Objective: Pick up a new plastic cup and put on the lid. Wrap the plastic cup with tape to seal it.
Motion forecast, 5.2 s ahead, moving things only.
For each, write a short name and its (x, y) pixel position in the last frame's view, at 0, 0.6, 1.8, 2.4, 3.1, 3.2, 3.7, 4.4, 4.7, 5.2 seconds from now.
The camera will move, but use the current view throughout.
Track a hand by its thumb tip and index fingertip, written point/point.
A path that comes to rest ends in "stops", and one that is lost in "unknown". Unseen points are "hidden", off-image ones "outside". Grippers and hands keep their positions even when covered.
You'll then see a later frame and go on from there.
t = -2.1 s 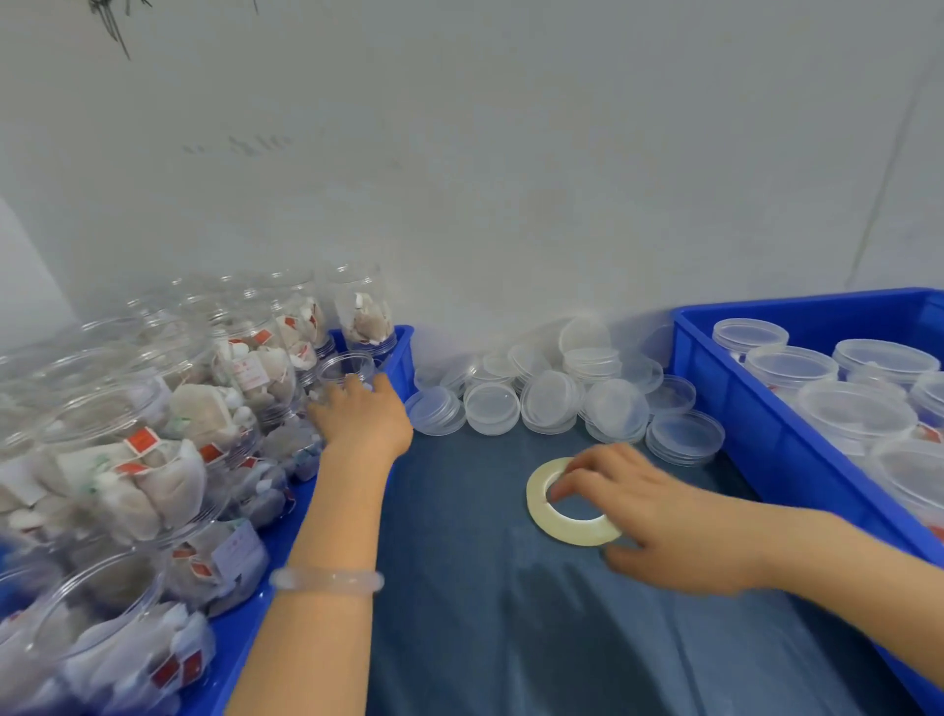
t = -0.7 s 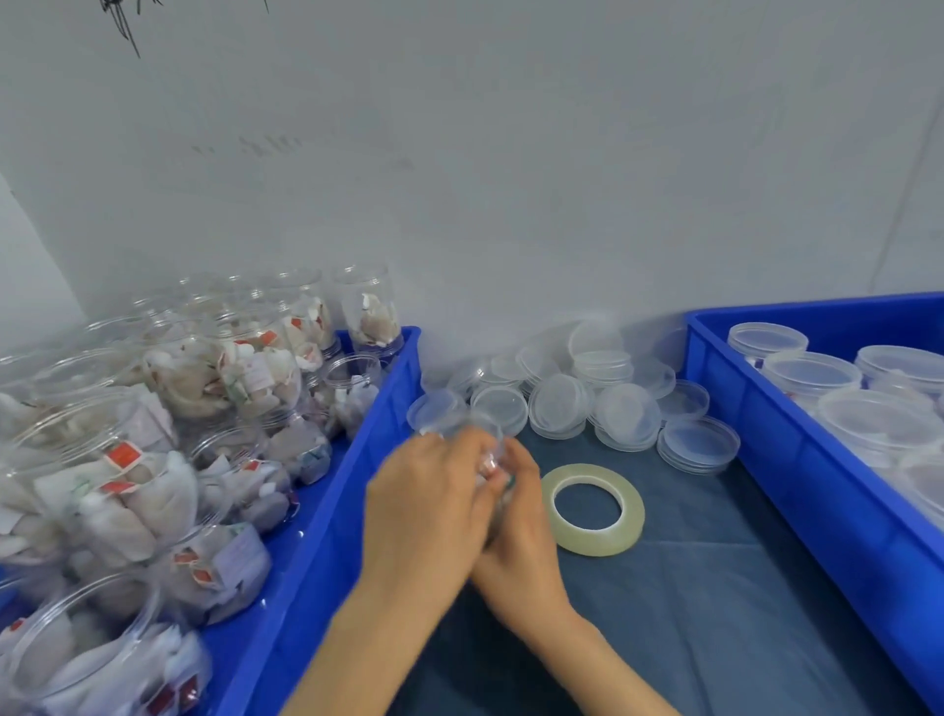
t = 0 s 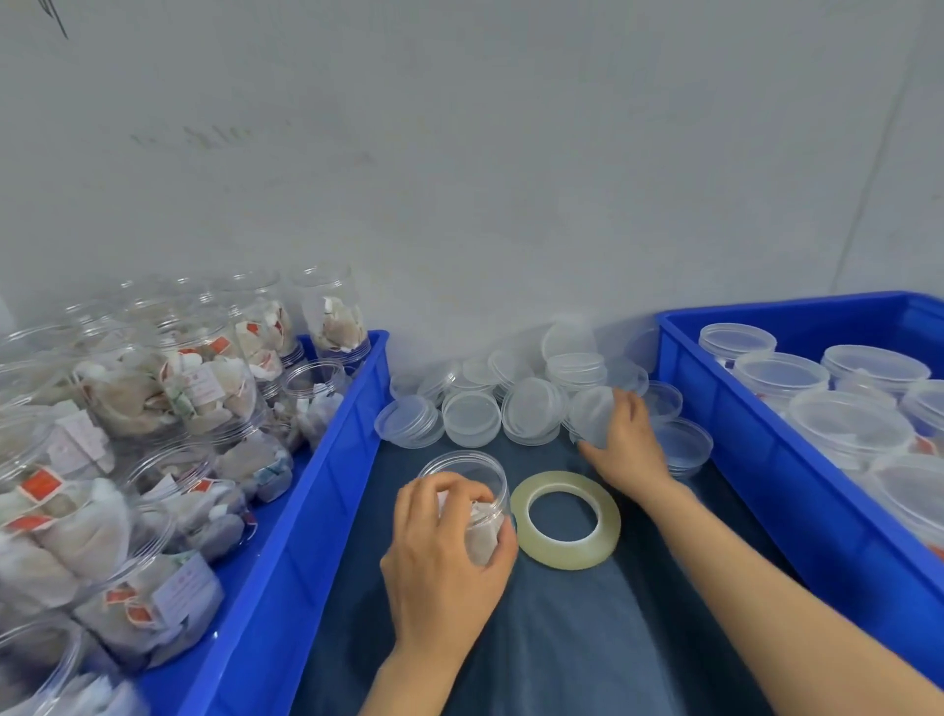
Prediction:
roll of clear yellowish tape: (565, 520) (565, 520) (565, 520) (565, 520) (565, 520) (565, 520) (580, 514) (605, 463) (593, 430) (562, 444)
clear plastic cup of tea bags: (466, 509) (499, 514) (510, 528) (499, 507) (522, 497) (519, 512) (502, 517) (508, 500) stops
translucent round plastic lid: (593, 415) (578, 410) (497, 482) (519, 451) (564, 463) (545, 464) (506, 460) stops
left hand: (513, 527)/(486, 493) (549, 555)/(483, 466) (551, 576)/(508, 480) (479, 487)/(522, 508) (533, 562)/(496, 478) (533, 570)/(499, 470) (520, 565)/(489, 483) (539, 517)/(519, 463) (569, 470)/(554, 420) (532, 457)/(534, 444)
right hand: (580, 445)/(614, 389) (526, 412)/(544, 356) (494, 514)/(461, 474) (533, 466)/(509, 425) (561, 453)/(542, 422) (548, 461)/(531, 432) (581, 533)/(565, 494) (627, 473)/(615, 451) (588, 476)/(579, 431) (550, 489)/(544, 441)

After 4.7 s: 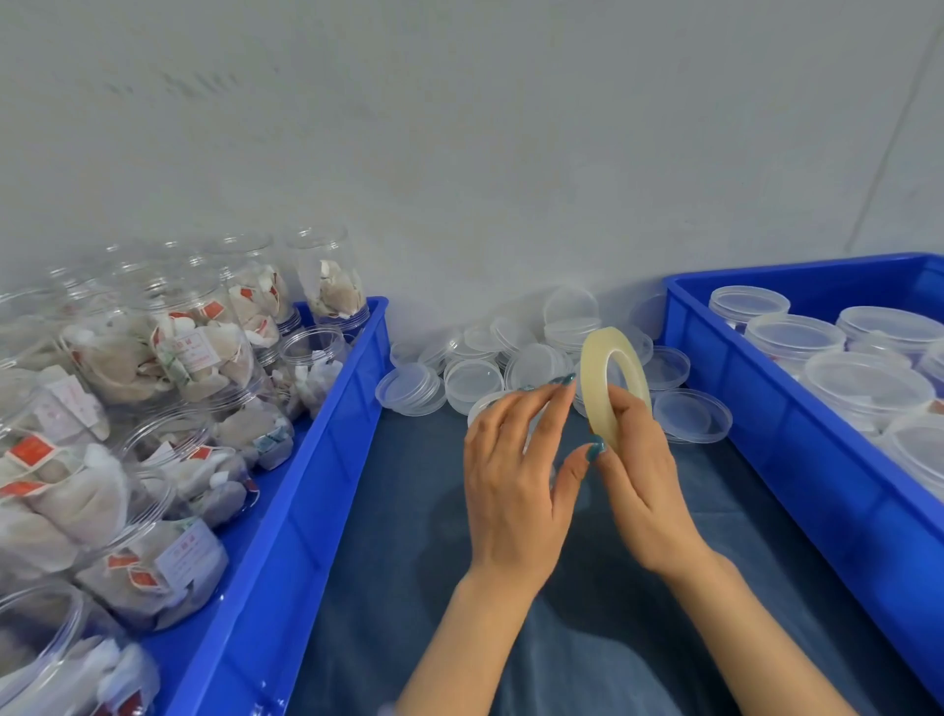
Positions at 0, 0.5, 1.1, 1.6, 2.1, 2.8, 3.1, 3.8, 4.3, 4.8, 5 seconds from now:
roll of clear yellowish tape: (614, 384) (581, 400) (607, 398) (623, 392) (660, 419) (652, 412) (649, 412) (639, 415) (633, 413) (604, 424) (611, 437)
clear plastic cup of tea bags: (497, 435) (497, 435) (497, 435) (497, 435) (497, 435) (497, 435) (497, 435) (526, 460) (529, 486) (536, 505) (525, 500)
translucent round plastic lid: (497, 409) (497, 409) (497, 409) (497, 409) (497, 409) (497, 409) (497, 409) (530, 421) (536, 425) (547, 428) (536, 425)
left hand: (580, 432)/(564, 382) (542, 419)/(544, 405) (553, 431)/(549, 439) (496, 421)/(501, 423) (448, 474)/(456, 472) (451, 449)/(458, 451) (472, 435)/(474, 435) (576, 470)/(483, 398) (549, 458)/(508, 414) (532, 441)/(534, 432) (509, 434)/(542, 444)
right hand: (599, 439)/(589, 393) (560, 452)/(553, 404) (583, 432)/(588, 401) (600, 427)/(628, 437) (621, 432)/(672, 457) (610, 422)/(659, 446) (613, 419)/(652, 441) (611, 420)/(645, 442) (612, 414)/(642, 440) (590, 417)/(611, 446) (589, 424)/(604, 459)

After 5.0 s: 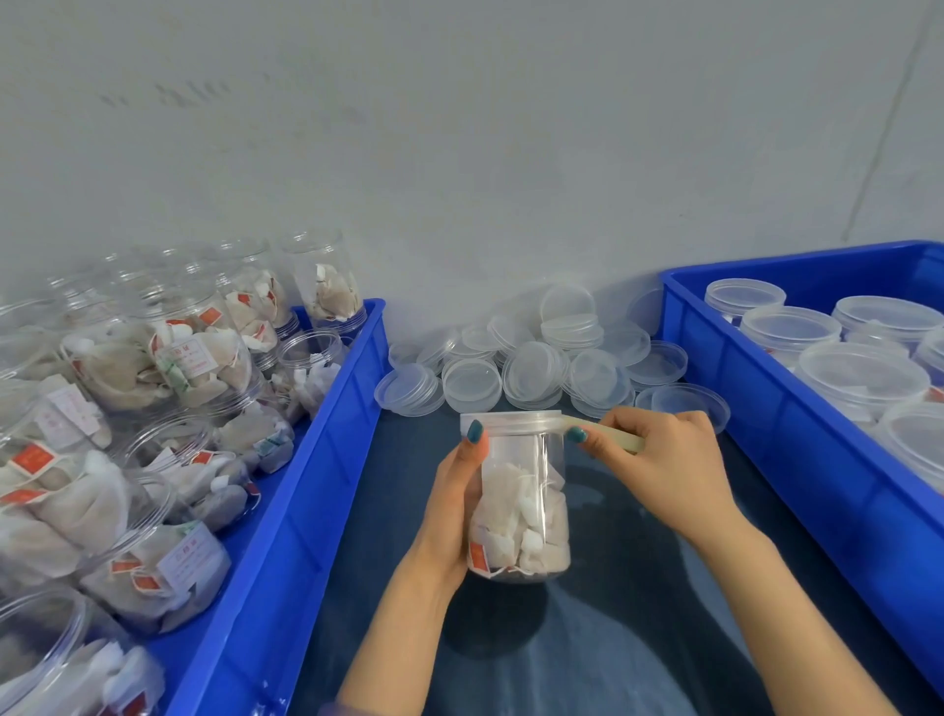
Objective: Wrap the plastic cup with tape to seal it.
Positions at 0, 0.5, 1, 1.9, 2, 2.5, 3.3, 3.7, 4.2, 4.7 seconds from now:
roll of clear yellowish tape: (602, 433) (606, 451) (617, 449) (597, 422) (591, 426) (608, 428) (596, 445) (587, 435) (578, 455) (591, 417)
clear plastic cup of tea bags: (518, 497) (508, 521) (520, 501) (504, 487) (503, 487) (510, 498) (532, 514) (522, 498) (527, 504) (534, 499)
translucent round plastic lid: (513, 422) (514, 435) (535, 431) (508, 419) (507, 418) (512, 416) (535, 439) (516, 454) (527, 445) (537, 437)
left hand: (501, 432)/(536, 442) (479, 444)/(540, 451) (483, 425)/(500, 416) (534, 470)/(501, 426) (526, 466)/(503, 427) (504, 467)/(539, 444) (535, 495)/(517, 404) (549, 509)/(511, 397) (571, 454)/(527, 406) (574, 449)/(533, 403)
right hand: (581, 420)/(599, 455) (582, 432)/(600, 470) (581, 444)/(598, 465) (591, 423)/(606, 456) (601, 418)/(610, 458) (597, 421)/(609, 443) (589, 430)/(553, 454) (563, 441)/(537, 420) (577, 441)/(539, 423) (570, 433)/(538, 411)

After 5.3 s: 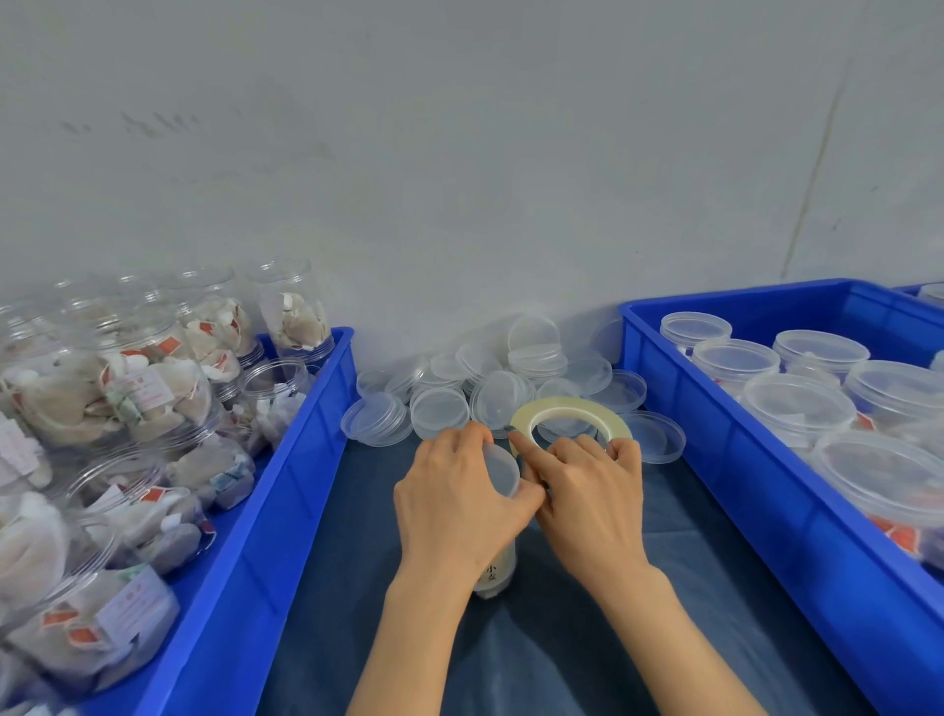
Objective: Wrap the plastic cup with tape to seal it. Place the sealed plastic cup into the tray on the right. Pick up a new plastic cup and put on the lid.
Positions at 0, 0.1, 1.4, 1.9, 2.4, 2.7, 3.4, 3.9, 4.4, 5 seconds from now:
roll of clear yellowish tape: (571, 427) (585, 424) (564, 507) stops
clear plastic cup of tea bags: (496, 534) (499, 538) (474, 529) hidden hidden hidden hidden hidden hidden hidden
translucent round plastic lid: (497, 471) (502, 476) (470, 495) hidden hidden hidden hidden hidden hidden hidden
clear plastic cup of tea bags: (153, 385) (153, 385) (153, 385) (153, 385) (153, 385) (153, 385) (153, 385) (153, 385) (140, 371) (169, 369)
left hand: (538, 472)/(496, 437) (551, 497)/(512, 454) (466, 478)/(462, 454) unknown
right hand: (537, 471)/(518, 445) (568, 444)/(548, 423) (437, 558)/(477, 459) unknown

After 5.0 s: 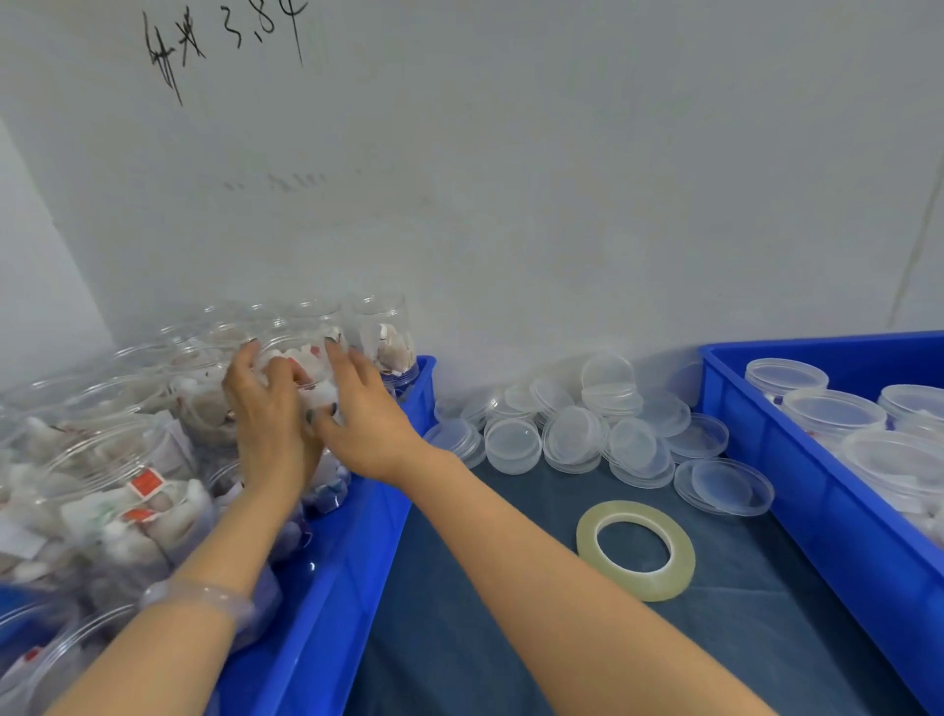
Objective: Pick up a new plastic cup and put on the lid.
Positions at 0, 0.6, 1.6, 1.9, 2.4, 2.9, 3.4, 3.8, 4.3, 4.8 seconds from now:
clear plastic cup of tea bags: (299, 387) (540, 524) (528, 536) (528, 537) (545, 543) (553, 547) (559, 515) (566, 520) (592, 551) (560, 564)
translucent round plastic lid: (448, 440) (448, 440) (459, 451) (465, 444) (544, 494) (542, 486) (532, 465) (529, 463) (555, 471) (535, 495)
left hand: (314, 396)/(301, 372) (529, 531)/(510, 454) (480, 472)/(451, 428) (498, 438)/(465, 409) (594, 522)/(557, 442) (582, 486)/(511, 459) (563, 463)/(550, 430) (541, 437)/(540, 460) (572, 466)/(591, 444) (565, 501)/(565, 460)
right hand: (323, 411)/(334, 341) (524, 540)/(538, 466) (500, 588)/(553, 473) (501, 590)/(546, 478) (505, 581)/(534, 497) (502, 586)/(543, 515) (526, 569)/(557, 468) (538, 559)/(583, 481) (603, 514)/(541, 523) (625, 492)/(619, 495)

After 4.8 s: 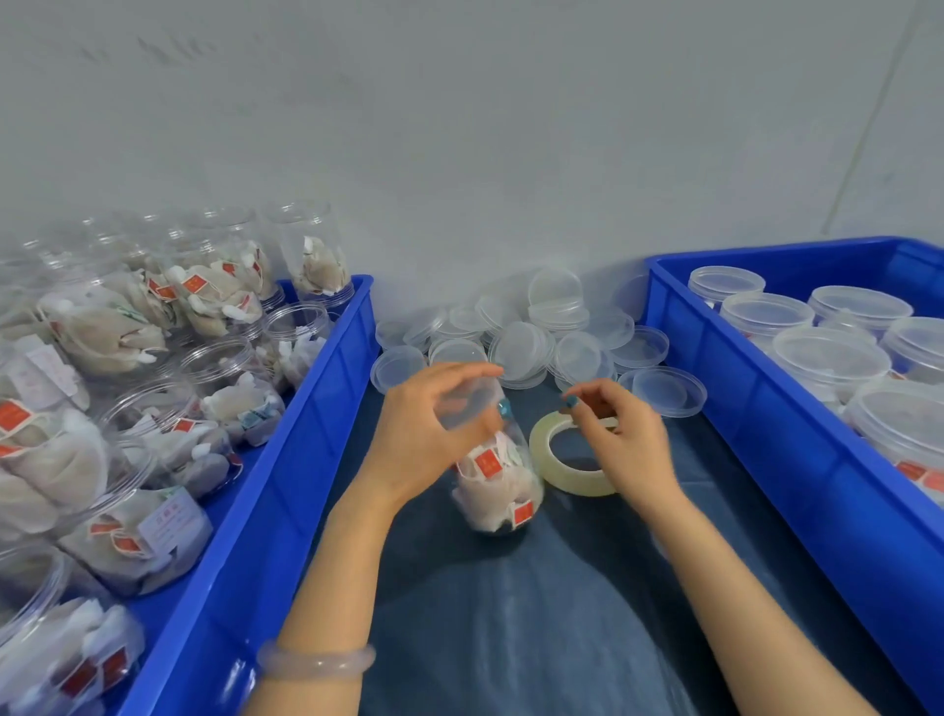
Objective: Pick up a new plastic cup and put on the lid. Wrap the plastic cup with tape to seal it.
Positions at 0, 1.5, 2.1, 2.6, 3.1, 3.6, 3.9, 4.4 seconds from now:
roll of clear yellowish tape: (580, 452) (571, 393) (594, 376) (592, 373) (601, 384) (594, 382) (583, 383) (580, 383)
clear plastic cup of tea bags: (491, 465) (492, 435) (492, 435) (492, 435) (492, 435) (492, 435) (492, 435) (498, 424)
translucent round plastic lid: (470, 402) (477, 395) (477, 395) (477, 395) (477, 395) (477, 395) (477, 395) (493, 380)
left hand: (505, 409)/(505, 367) (550, 387)/(544, 390) (557, 411)/(533, 390) (529, 418)/(521, 433) (459, 441)/(456, 456) (435, 438)/(435, 452) (447, 424)/(443, 428) (485, 415)/(443, 413)
right hand: (567, 399)/(561, 402) (583, 438)/(566, 405) (568, 410)/(565, 392) (574, 413)/(580, 404) (551, 412)/(608, 422) (530, 409)/(595, 420) (528, 402)/(578, 404) (546, 394)/(578, 397)

